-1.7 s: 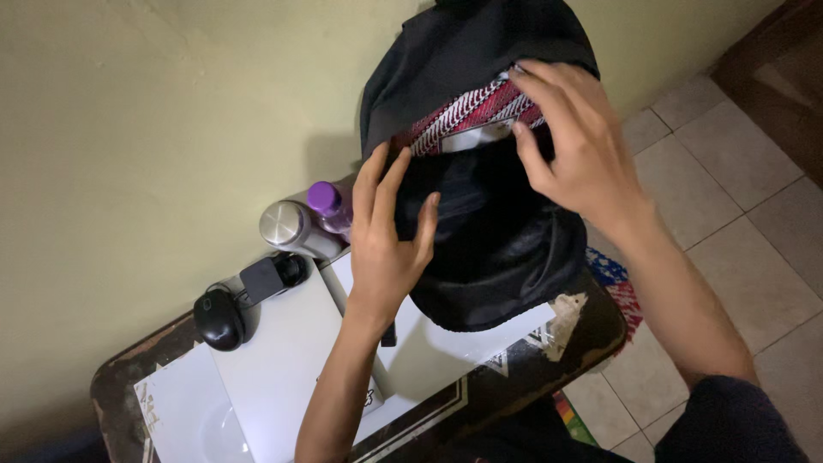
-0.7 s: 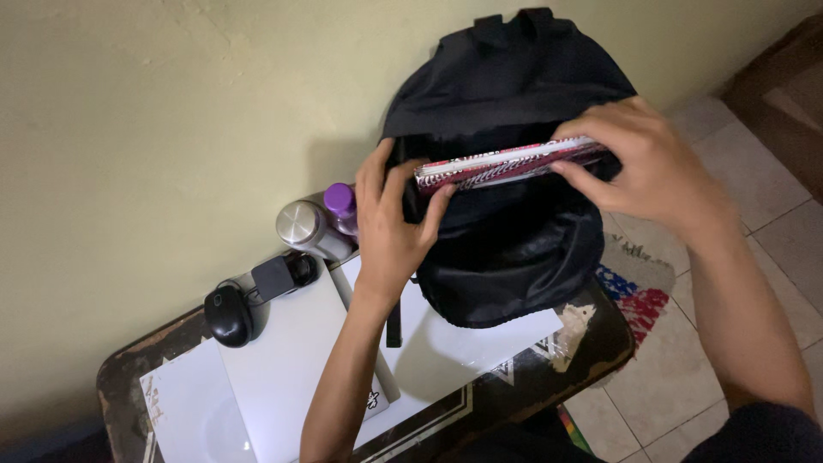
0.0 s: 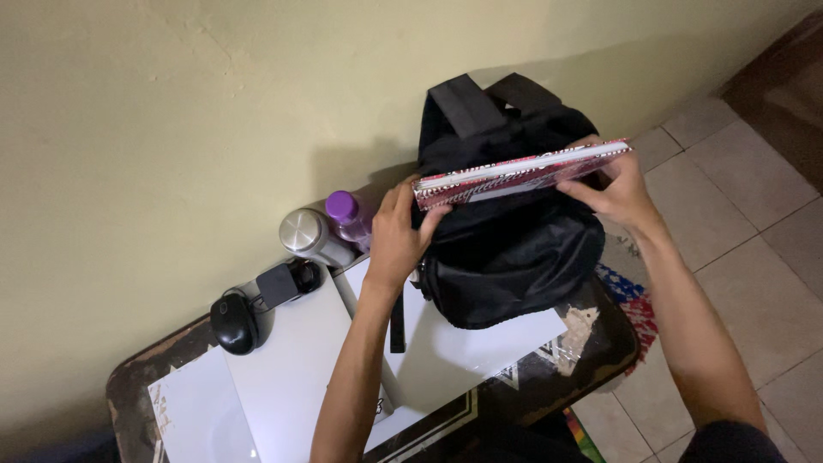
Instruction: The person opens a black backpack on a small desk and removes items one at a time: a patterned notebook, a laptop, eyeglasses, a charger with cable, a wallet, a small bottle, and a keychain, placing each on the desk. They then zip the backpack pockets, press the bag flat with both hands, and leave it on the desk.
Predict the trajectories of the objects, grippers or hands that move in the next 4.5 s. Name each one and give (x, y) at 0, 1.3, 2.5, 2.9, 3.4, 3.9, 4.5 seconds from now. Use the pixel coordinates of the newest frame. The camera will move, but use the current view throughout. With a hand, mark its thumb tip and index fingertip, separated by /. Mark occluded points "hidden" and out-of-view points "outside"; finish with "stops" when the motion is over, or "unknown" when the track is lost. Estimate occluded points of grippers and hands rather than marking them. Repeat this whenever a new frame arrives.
black backpack: (508, 219) (498, 207) (473, 193) stops
red and white patterned notebook: (521, 176) (524, 65) (358, 295) (247, 435) outside outside outside
left hand: (447, 206)/(418, 176) (434, 165)/(361, 105) (277, 369)/(273, 349) outside outside outside outside
right hand: (557, 186)/(562, 162) outside (443, 321)/(438, 300) (332, 431)/(310, 393) outside/(240, 446) outside/(186, 434) outside/(168, 456)

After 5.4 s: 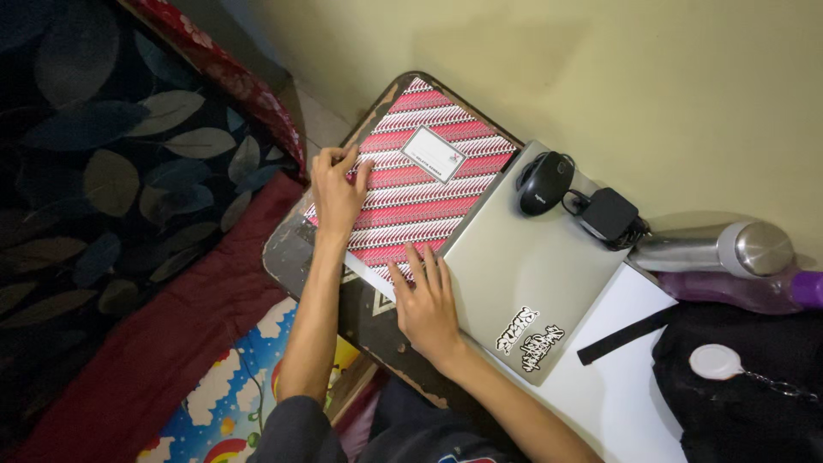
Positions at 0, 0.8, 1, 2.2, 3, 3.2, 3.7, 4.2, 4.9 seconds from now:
black backpack: (748, 386) (748, 386) (748, 386) (748, 386) (748, 386) (748, 386) (748, 386) (748, 386) outside
red and white patterned notebook: (411, 184) (413, 174) (414, 173) (416, 174) (430, 190) stops
left hand: (369, 164)/(355, 148) (373, 159)/(358, 142) (374, 157)/(359, 142) (377, 154)/(357, 133) (489, 312)/(488, 301) (530, 338)/(531, 327) (668, 422)/(678, 412) outside outside
right hand: (399, 290)/(391, 261) (400, 284)/(396, 255) (404, 287)/(396, 255) (396, 290)/(396, 254) (515, 369)/(506, 353) (552, 384)/(547, 369) outside/(657, 450) outside outside

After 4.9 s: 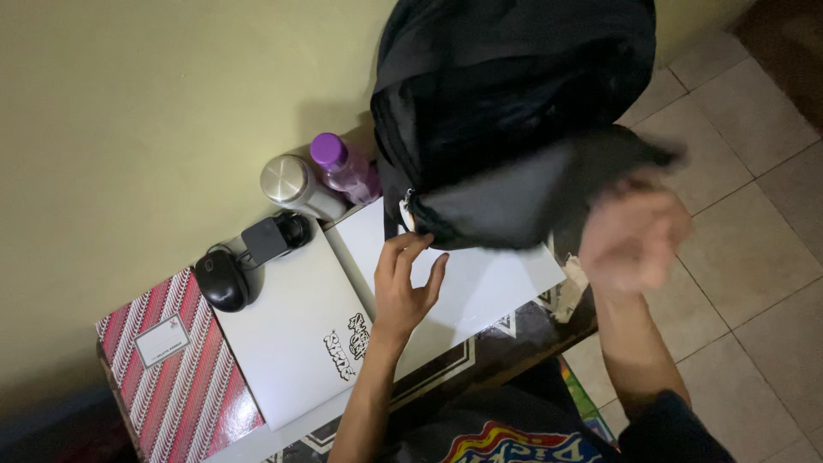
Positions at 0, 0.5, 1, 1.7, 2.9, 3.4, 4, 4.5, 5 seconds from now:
black backpack: (514, 116) (513, 112) (495, 131) (496, 130) (499, 132) (504, 132) (505, 132) (508, 130) (512, 130)
left hand: (445, 255)/(427, 237) (424, 274)/(413, 263) (420, 267)/(404, 242) (416, 277)/(415, 262) (420, 252)/(417, 247) (420, 251)/(416, 247) (425, 248)/(420, 241) (449, 224)/(445, 227) (434, 184)/(427, 187)
right hand: (620, 202)/(602, 152) (501, 180)/(501, 154) (459, 281)/(454, 266) (430, 269)/(428, 263) (514, 254)/(509, 255) (580, 195)/(576, 191) (577, 175)/(588, 162) (501, 241)/(501, 210) (499, 258)/(505, 248)

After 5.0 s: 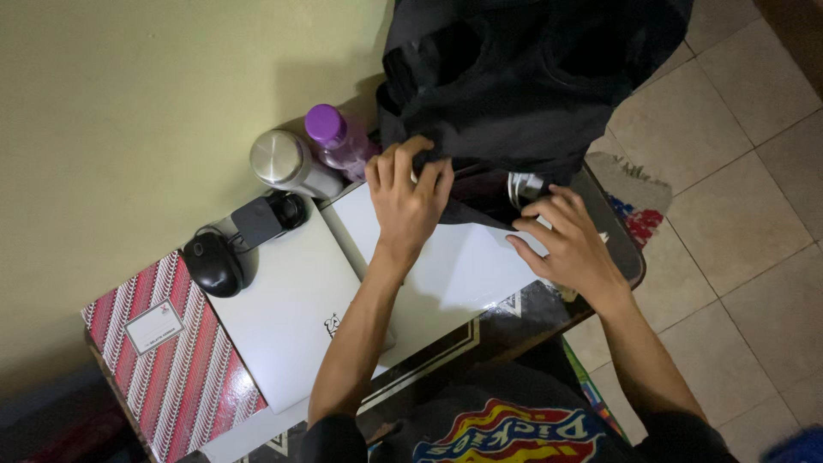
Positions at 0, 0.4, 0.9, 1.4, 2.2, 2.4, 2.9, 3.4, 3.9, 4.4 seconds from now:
black backpack: (525, 100) (525, 99) (524, 101) (523, 104) (529, 97) (536, 93) (529, 87) (510, 83) stops
black-framed eyeglasses: hidden hidden hidden hidden hidden (479, 220) (493, 222) (394, 280) (275, 375) (178, 404)
left hand: (444, 160)/(437, 164) (451, 153)/(443, 156) (476, 202)/(467, 188) (478, 244)/(448, 245) (474, 244)/(451, 236) (479, 248)/(452, 212) (489, 287)/(434, 212) (411, 314)/(363, 275) (297, 404)/(234, 403) (204, 415)/(161, 426)
right hand: (511, 239)/(517, 228) (511, 238)/(516, 230) (509, 228)/(513, 216) (486, 210)/(481, 198) (484, 212)/(478, 200) (490, 213)/(488, 200) (511, 213)/(515, 197) (418, 261)/(402, 258) (281, 358)/(277, 355) (225, 404)/(213, 377)

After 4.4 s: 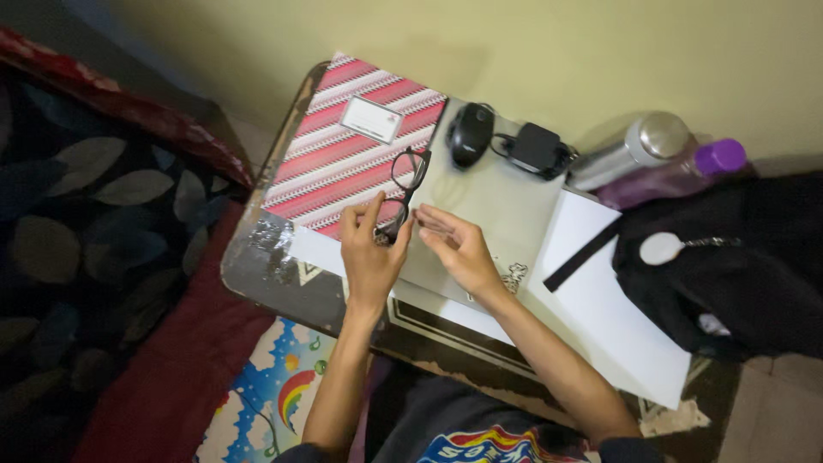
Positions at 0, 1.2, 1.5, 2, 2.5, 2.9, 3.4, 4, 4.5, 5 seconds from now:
black backpack: (727, 264) (727, 264) (727, 264) (727, 264) (727, 264) (727, 264) (727, 264) (692, 268) (679, 267) (677, 274)
black-framed eyeglasses: (401, 194) (405, 117) (407, 109) (414, 102) (407, 106) stops
white charger with coiled cable: (712, 324) (712, 324) (712, 324) (712, 324) (712, 324) (712, 324) (712, 324) (712, 324) (692, 309) (670, 309)
left hand: (409, 222)/(382, 194) (396, 133)/(377, 106) (399, 124)/(381, 99) (408, 115)/(389, 92) (411, 120)/(383, 91) (459, 178)/(446, 150) (604, 251)/(609, 222) (710, 327)/(733, 290) (692, 332)/(713, 293) (683, 329)/(695, 295)
right hand: (423, 233)/(422, 205) (393, 166)/(406, 129) (393, 158)/(409, 121) (394, 153)/(417, 118) (406, 167)/(422, 132) (465, 228)/(462, 209) (622, 273)/(620, 258) (763, 338)/(773, 322) (730, 323)/(762, 299) (708, 323)/(733, 299)

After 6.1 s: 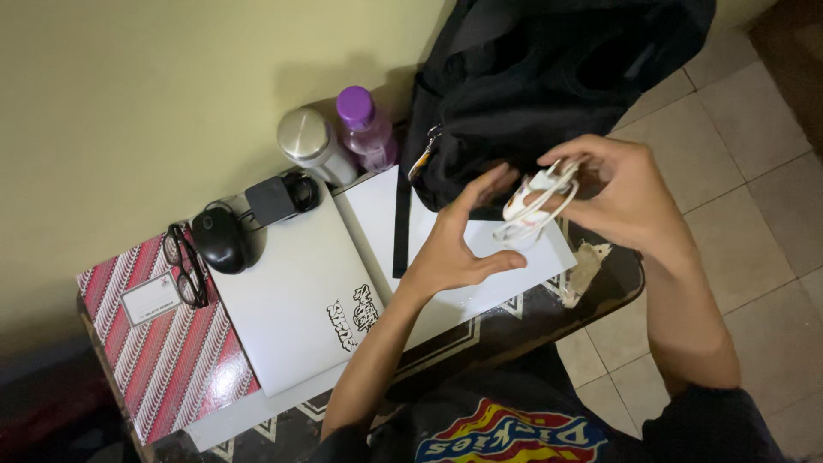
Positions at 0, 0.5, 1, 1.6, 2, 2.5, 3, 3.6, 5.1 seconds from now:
white charger with coiled cable: (538, 202) (471, 216) (380, 235) (317, 283) (266, 305) (193, 328) (166, 342) (149, 339) (110, 304)
left hand: (528, 267)/(505, 165) (500, 252)/(493, 213) (375, 251)/(372, 212) (281, 315)/(287, 279) (208, 339)/(220, 308) (141, 353)/(108, 350) (151, 392)/(48, 388) (136, 364)/(49, 373) (109, 323)/(34, 336)
right hand: (537, 205)/(545, 166) (469, 239)/(467, 197) (431, 249)/(432, 234) (334, 285)/(332, 277) (262, 334)/(252, 286) (184, 357)/(173, 326) (155, 367)/(149, 343) (132, 369)/(130, 346) (157, 369)/(143, 341)

